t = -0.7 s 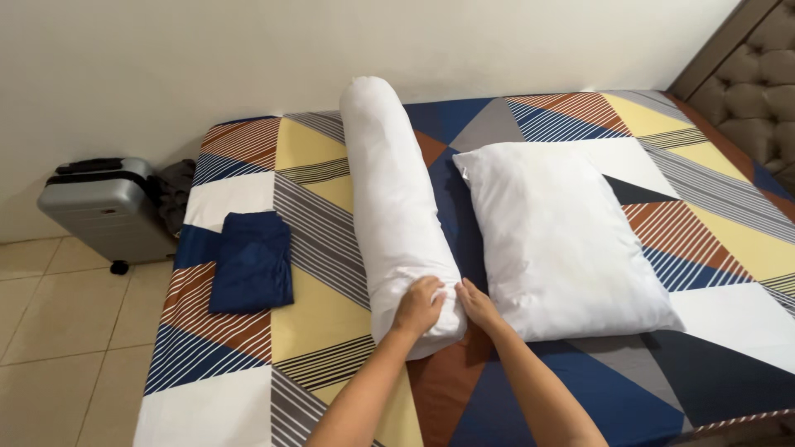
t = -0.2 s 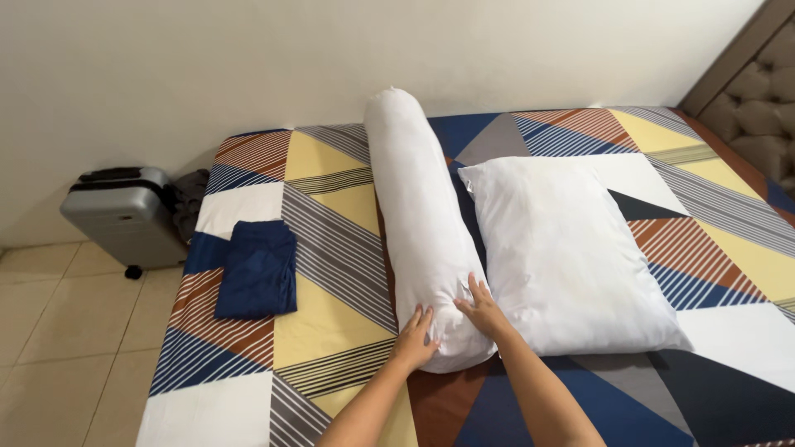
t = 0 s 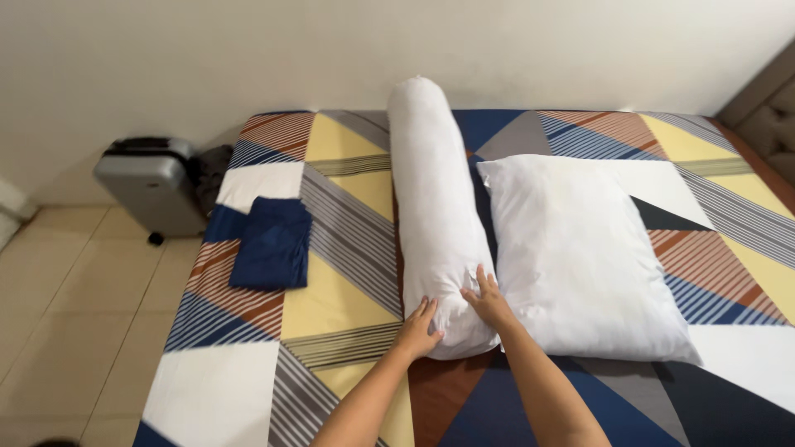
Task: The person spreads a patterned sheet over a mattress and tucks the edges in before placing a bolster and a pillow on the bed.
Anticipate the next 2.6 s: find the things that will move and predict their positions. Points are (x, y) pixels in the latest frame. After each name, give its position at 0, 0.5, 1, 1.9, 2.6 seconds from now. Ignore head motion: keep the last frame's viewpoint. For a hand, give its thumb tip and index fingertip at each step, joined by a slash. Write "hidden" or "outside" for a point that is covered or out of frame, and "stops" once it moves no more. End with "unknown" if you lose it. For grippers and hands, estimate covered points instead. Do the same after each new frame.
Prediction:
folded navy blue cloth: (272, 243) (272, 243) (272, 243) (270, 241) (280, 264)
left hand: (442, 336)/(432, 298) (369, 339)/(354, 313) (283, 322)/(285, 312) (274, 296)/(278, 283) (281, 324)/(281, 319)
right hand: (461, 291)/(481, 264) (421, 281)/(428, 246) (327, 313)/(331, 286) (319, 289)/(311, 284) (319, 324)/(318, 319)

